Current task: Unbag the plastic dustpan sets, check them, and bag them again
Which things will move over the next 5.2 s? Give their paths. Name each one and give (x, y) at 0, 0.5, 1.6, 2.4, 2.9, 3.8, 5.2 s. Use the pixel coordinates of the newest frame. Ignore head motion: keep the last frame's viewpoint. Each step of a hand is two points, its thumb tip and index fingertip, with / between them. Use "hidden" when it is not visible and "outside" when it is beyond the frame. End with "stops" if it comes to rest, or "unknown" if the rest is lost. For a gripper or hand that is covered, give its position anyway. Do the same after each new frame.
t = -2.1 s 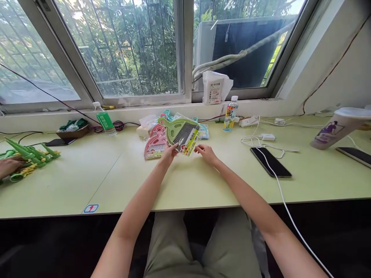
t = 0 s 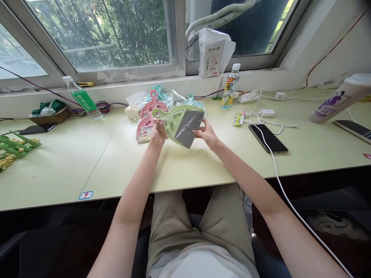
green plastic dustpan: (181, 125) (189, 133) (195, 119) (205, 136) (196, 131) (199, 136) (197, 135)
green brush with gray bristles: (183, 126) (192, 133) (197, 121) (206, 136) (248, 142) (250, 152) (233, 140)
clear plastic bag: (179, 125) (177, 130) (143, 134) stops
left hand: (155, 118)/(162, 116) (170, 121)/(170, 121) (193, 122)/(186, 115) (200, 124)/(201, 120) (181, 123)/(183, 122) (183, 130)/(186, 128) (178, 125)/(181, 126)
right hand: (191, 130)/(198, 120) (202, 136)/(199, 124) (207, 125)/(210, 118) (214, 115)/(209, 123) (228, 116)/(229, 121) (252, 140)/(252, 138) (238, 116)/(237, 117)

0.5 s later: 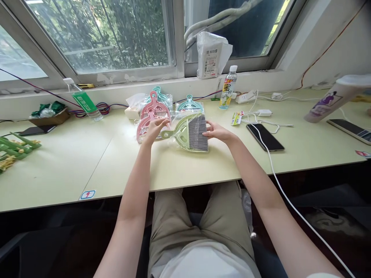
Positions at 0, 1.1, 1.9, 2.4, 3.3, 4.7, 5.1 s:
green plastic dustpan: (188, 133) (196, 118) (205, 135) (196, 131) (198, 136) stops
green brush with gray bristles: (192, 133) (196, 121) (205, 135) (246, 141) (248, 151) (231, 139) (231, 139)
clear plastic bag: (177, 130) (144, 133) stops
left hand: (170, 121)/(170, 121) (192, 121)/(185, 115) (199, 124)/(200, 119) (181, 123)/(182, 122) (183, 130)/(185, 128) (178, 125)/(180, 126) (177, 126)/(179, 128)
right hand: (201, 135)/(198, 124) (206, 124)/(209, 118) (213, 115)/(208, 123) (226, 116)/(227, 120) (250, 139)/(250, 137) (236, 115)/(236, 117) (251, 119)/(248, 119)

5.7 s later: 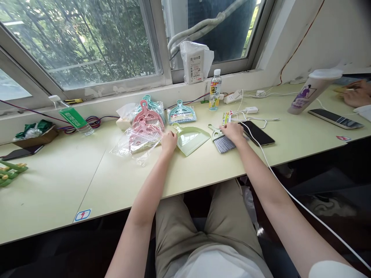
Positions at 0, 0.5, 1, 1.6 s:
green plastic dustpan: (191, 140) (192, 140) (202, 145) (207, 143)
green brush with gray bristles: (222, 141) (224, 143) (202, 142) (210, 143)
left hand: (174, 134)/(175, 137) (175, 136)/(176, 137) (190, 138)/(188, 137) (187, 140)/(193, 137)
right hand: (222, 126)/(224, 129) (218, 135)/(223, 132) (196, 132)/(195, 130) (199, 139)/(200, 137)

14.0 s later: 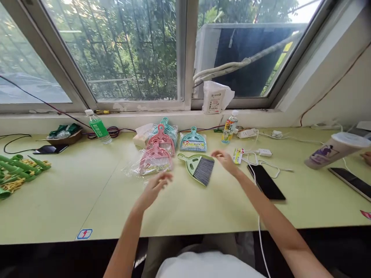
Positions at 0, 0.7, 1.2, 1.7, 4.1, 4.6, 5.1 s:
green plastic dustpan: (198, 168) (204, 162) (201, 161) (200, 160) stops
green brush with gray bristles: (200, 168) (204, 164) (201, 162) (200, 161) stops
colorful paper label: (238, 156) (238, 156) (233, 154) (219, 152) (223, 153) stops
right hand: (217, 158)/(213, 158) (218, 155)/(215, 152) (226, 159)/(227, 156) (218, 160)/(214, 156) outside/(325, 195) (283, 277)/outside (253, 179)/(270, 170)

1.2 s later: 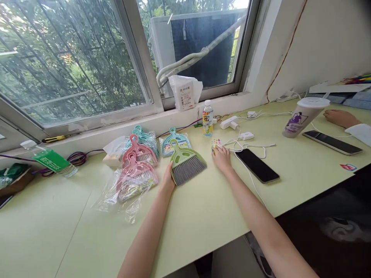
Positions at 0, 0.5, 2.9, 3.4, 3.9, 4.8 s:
colorful paper label: (217, 145) (203, 147) (208, 147) stops
right hand: (213, 153)/(212, 149) (205, 157)/(200, 154) outside/(323, 167) (307, 271)/outside (243, 166)/(256, 151) (250, 172)/(261, 164)

